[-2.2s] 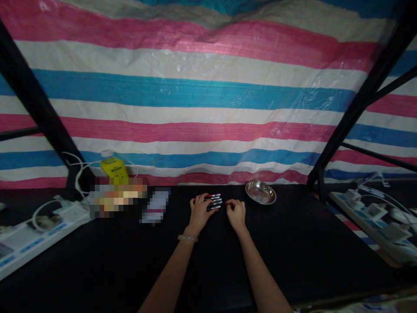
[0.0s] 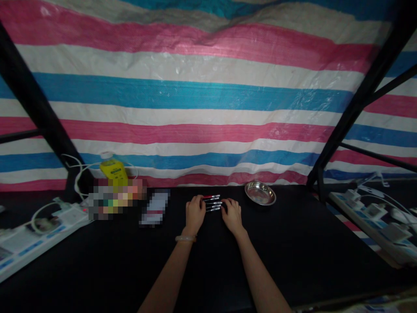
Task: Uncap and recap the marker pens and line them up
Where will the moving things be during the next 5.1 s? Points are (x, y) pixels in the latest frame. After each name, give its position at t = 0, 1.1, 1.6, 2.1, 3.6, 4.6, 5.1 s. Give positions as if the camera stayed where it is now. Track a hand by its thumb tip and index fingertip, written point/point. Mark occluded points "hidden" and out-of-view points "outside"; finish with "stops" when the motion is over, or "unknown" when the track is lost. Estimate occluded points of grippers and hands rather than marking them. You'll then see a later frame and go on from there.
black marker pen: (214, 203) (215, 193) (216, 196) (217, 199) (213, 202) (214, 213) (212, 212)
left hand: (202, 201)/(206, 199) (206, 198)/(204, 188) (211, 200)/(209, 188) (212, 201)/(213, 189) (206, 205)/(212, 198) (210, 204)/(210, 204) (210, 203)/(210, 203)
right hand: (223, 207)/(221, 201) (226, 198)/(225, 197) (223, 201)/(222, 200) (221, 200)/(220, 201) (232, 204)/(228, 200) (229, 206)/(228, 201) (228, 204)/(226, 200)

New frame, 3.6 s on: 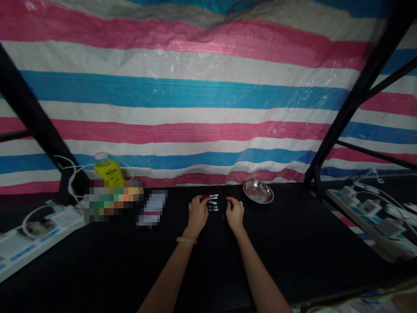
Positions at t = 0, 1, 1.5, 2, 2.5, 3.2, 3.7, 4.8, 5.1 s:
black marker pen: (211, 202) (212, 213) stops
left hand: (204, 205)/(210, 198) (208, 203)/(208, 203) (208, 202)/(208, 203) (204, 200)/(205, 198) (204, 197)/(203, 188) (207, 200)/(210, 192) (201, 198)/(203, 193) (202, 202)/(202, 197) (202, 202)/(202, 198)
right hand: (230, 202)/(226, 199) (227, 205)/(226, 200) (226, 203)/(224, 199) (216, 200)/(214, 196) (215, 199)/(215, 198) (220, 197)/(214, 204) (228, 195)/(226, 205) (224, 203)/(227, 201) (231, 203)/(231, 198)

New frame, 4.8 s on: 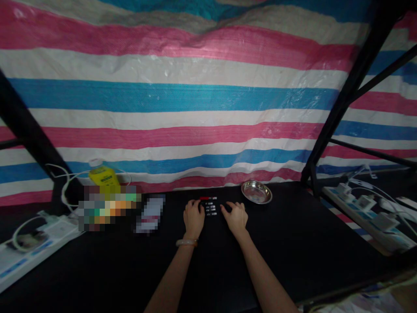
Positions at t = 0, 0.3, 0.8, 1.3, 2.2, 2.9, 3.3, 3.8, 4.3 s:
left hand: (201, 205)/(201, 201) (201, 205)/(201, 201) (204, 205)/(204, 201) (206, 206)/(207, 202) (208, 207)/(210, 203) (208, 206)/(210, 204) (206, 205)/(208, 202) (197, 199)/(193, 192) (207, 202)/(204, 191)
right hand: (223, 205)/(226, 203) (230, 205)/(230, 199) (221, 207)/(233, 200) (226, 207)/(228, 201) (228, 202)/(227, 203) (226, 200)/(224, 202) (222, 200)/(221, 198) (215, 194)/(214, 195) (213, 205)/(212, 206)

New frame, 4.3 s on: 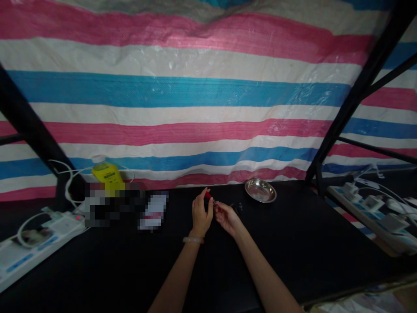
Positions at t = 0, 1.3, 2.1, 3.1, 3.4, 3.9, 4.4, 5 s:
red marker pen: (212, 200) (203, 192) (208, 195) (215, 201) stops
red pen cap: (218, 209) (234, 200) (237, 202) hidden hidden hidden hidden hidden
left hand: (211, 200)/(208, 189) (202, 196)/(198, 187) (207, 199)/(209, 197) (221, 213)/(216, 198) (221, 213)/(216, 198) (220, 213)/(217, 199) (220, 212)/(216, 197) (219, 213)/(210, 198)
right hand: (217, 203)/(216, 204) (236, 197)/(234, 194) (235, 199)/(234, 199) (232, 199)/(231, 203) (234, 198)/(233, 201) (227, 202)/(227, 195) (229, 204)/(226, 201) (227, 206)/(224, 199)

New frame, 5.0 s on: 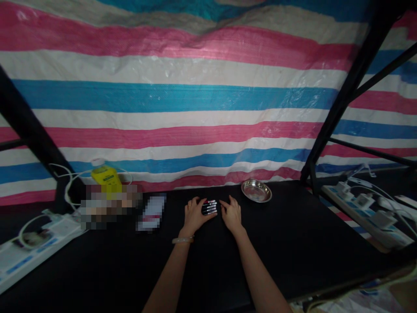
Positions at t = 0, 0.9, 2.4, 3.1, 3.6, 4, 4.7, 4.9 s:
left hand: (215, 214)/(206, 199) (216, 213)/(209, 193) (185, 198)/(188, 199) (205, 200)/(208, 200) (233, 223)/(239, 214) (232, 222)/(237, 217) (232, 223)/(234, 223) (231, 220)/(236, 218)
right hand: (223, 207)/(220, 200) (221, 208)/(217, 200) (241, 200)/(239, 197) (241, 207)/(238, 205) (239, 208)/(236, 208) (238, 210)/(236, 209) (245, 202)/(243, 198) (241, 202)/(242, 200)

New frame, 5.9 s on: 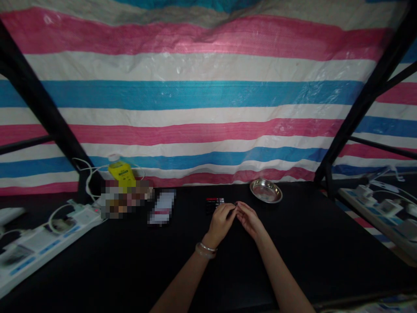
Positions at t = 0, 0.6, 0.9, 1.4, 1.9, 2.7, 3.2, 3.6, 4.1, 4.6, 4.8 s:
black marker pen: (217, 210) (217, 210) (217, 210) (220, 212) (226, 205) (229, 207) (229, 206) (225, 202) (230, 203) (230, 204) (226, 205)
left hand: (236, 211)/(238, 209) (237, 212)/(235, 210) (224, 206)/(219, 202) (226, 215)/(222, 212) (230, 205)/(229, 203) (232, 208)/(233, 205) (232, 208)/(234, 203) (227, 200)/(228, 202) (224, 201)/(227, 204) (217, 200)/(217, 196) (219, 206)/(219, 199)
right hand: (239, 204)/(238, 203) (236, 208)/(234, 201) (242, 203)/(242, 197) (239, 204)/(240, 197) (241, 202)/(240, 197) (236, 207)/(235, 202) (235, 205)/(233, 197) (232, 207)/(233, 196) (237, 203)/(237, 203) (237, 203)/(237, 202) (234, 205)/(233, 203)

